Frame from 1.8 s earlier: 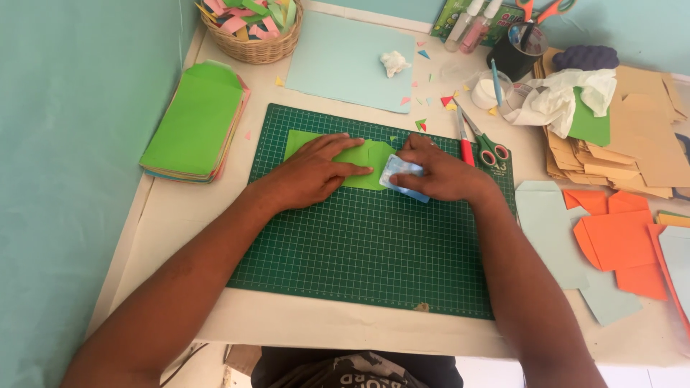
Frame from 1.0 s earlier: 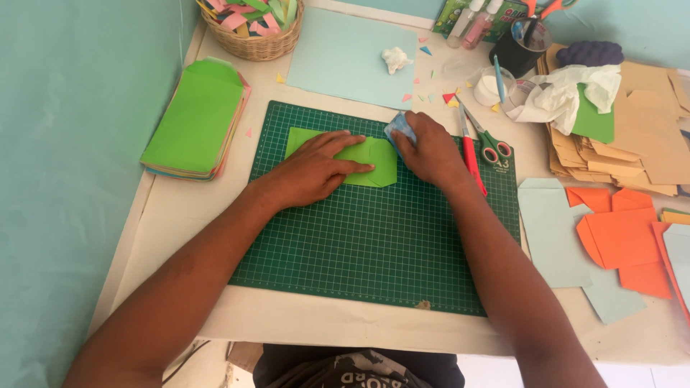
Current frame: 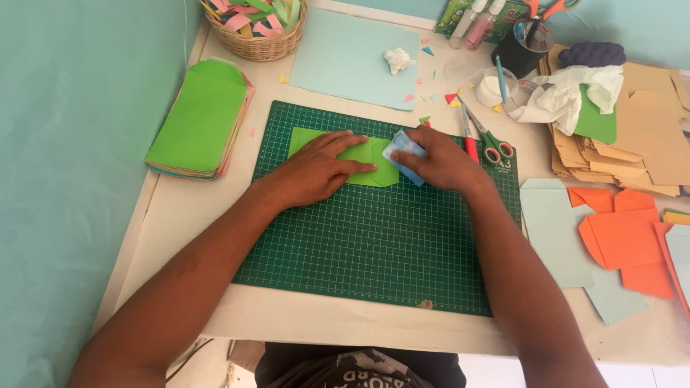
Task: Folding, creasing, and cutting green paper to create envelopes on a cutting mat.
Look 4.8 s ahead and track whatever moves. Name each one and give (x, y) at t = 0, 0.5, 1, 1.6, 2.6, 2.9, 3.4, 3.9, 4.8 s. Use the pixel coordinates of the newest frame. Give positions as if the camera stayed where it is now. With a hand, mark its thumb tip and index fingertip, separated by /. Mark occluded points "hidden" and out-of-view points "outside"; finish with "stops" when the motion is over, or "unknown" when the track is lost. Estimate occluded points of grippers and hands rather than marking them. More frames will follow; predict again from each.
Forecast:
blue patterned card: (406, 156) (411, 147) (413, 161) (405, 173) (409, 179) (408, 178) (404, 153) (415, 157) (404, 148)
right hand: (395, 159)/(404, 155) (402, 143)/(415, 146) (400, 161)/(416, 162) (390, 174)/(406, 176) (392, 183)/(415, 184) (391, 182)/(413, 183) (391, 151)/(407, 153) (399, 156)/(419, 163) (391, 145)/(409, 148)

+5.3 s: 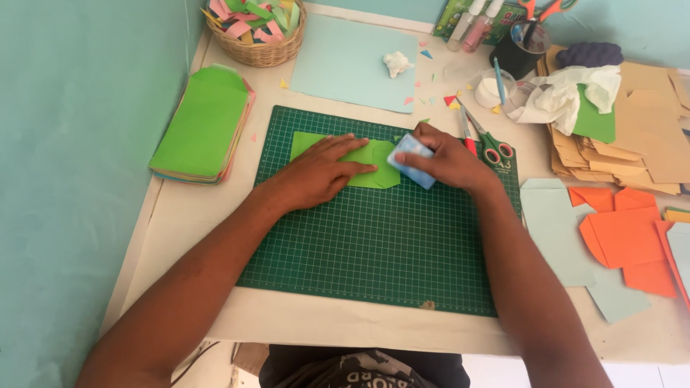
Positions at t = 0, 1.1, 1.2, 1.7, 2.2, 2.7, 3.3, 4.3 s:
blue patterned card: (413, 160) (416, 154) (414, 168) (411, 175) (411, 178) (414, 180) (411, 175) (404, 143)
right hand: (397, 160)/(416, 167) (400, 148)/(420, 160) (395, 172)/(418, 175) (395, 183)/(416, 183) (395, 185)/(413, 186) (395, 189)/(414, 187) (393, 182)/(414, 182) (394, 138)/(413, 138)

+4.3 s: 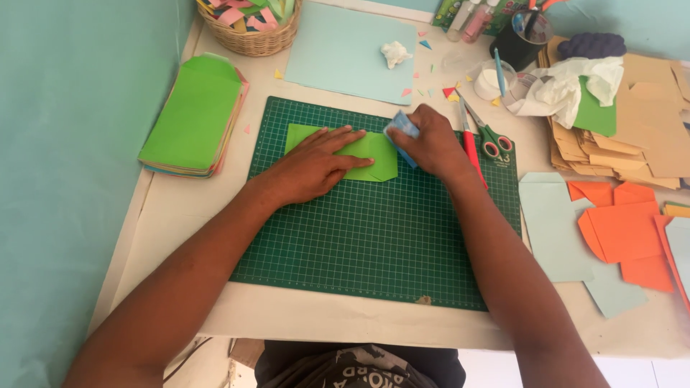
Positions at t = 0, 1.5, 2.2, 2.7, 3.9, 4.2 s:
blue patterned card: (402, 136) (409, 168) (404, 146) (406, 134) (407, 159) (404, 147)
right hand: (391, 130)/(411, 131) (392, 176)/(413, 175) (389, 144)/(403, 149) (393, 130)/(410, 137) (389, 163)/(408, 164) (389, 145)/(405, 150)

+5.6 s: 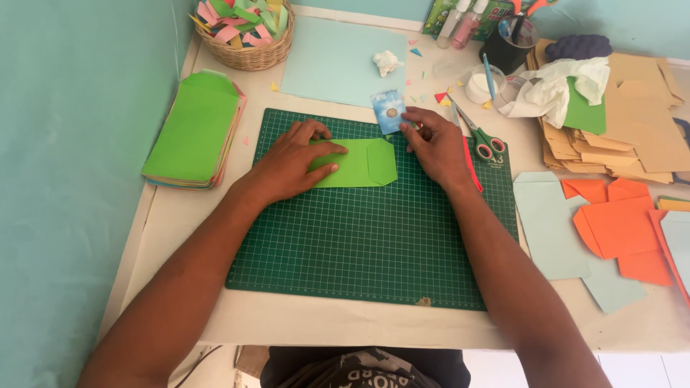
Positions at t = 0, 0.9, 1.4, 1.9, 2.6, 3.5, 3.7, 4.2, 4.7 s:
red-handled craft knife: (467, 151) (408, 140) (381, 196) (384, 189) (392, 200) (392, 203) (392, 202) (391, 196) (397, 201)
green paper envelope: (343, 163) (325, 150) (323, 151) (327, 150) (331, 154) (332, 155) stops
left hand: (333, 167)/(341, 154) (321, 154)/(326, 142) (314, 148)/(321, 140) (333, 159)/(349, 141) (347, 177)/(364, 162) (349, 179)/(367, 170) (349, 179)/(367, 170) (348, 179)/(367, 170) (345, 183)/(368, 177)
right hand: (404, 127)/(402, 115) (417, 156)/(408, 136) (387, 211)/(383, 193) (388, 206)/(388, 187) (394, 206)/(404, 200) (395, 210)/(404, 206) (396, 211)/(404, 207) (396, 206)/(402, 200) (404, 211)/(406, 204)

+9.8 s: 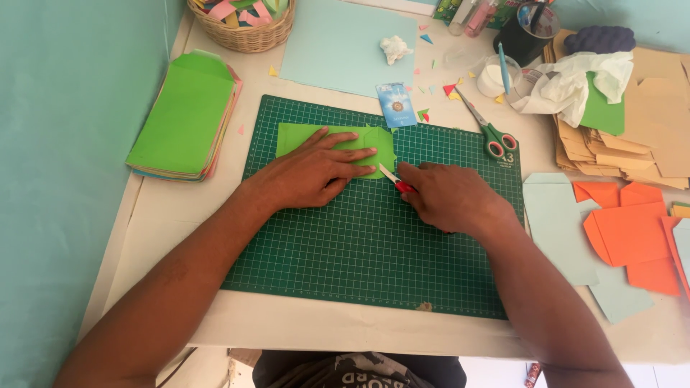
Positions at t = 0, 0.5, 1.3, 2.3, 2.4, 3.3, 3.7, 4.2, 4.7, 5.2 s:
red-handled craft knife: (404, 188) (406, 189) (411, 187) (416, 182) (417, 183) (411, 179) (413, 180) (406, 175) (411, 178) (405, 173)
right hand: (410, 194)/(409, 190) (412, 198)/(410, 194) (418, 193)/(415, 186) (423, 189)/(419, 178) (426, 191)/(420, 181) (419, 185)/(413, 178) (421, 187)/(415, 178) (413, 181)/(411, 175) (419, 183)/(415, 177) (412, 178)/(406, 172)

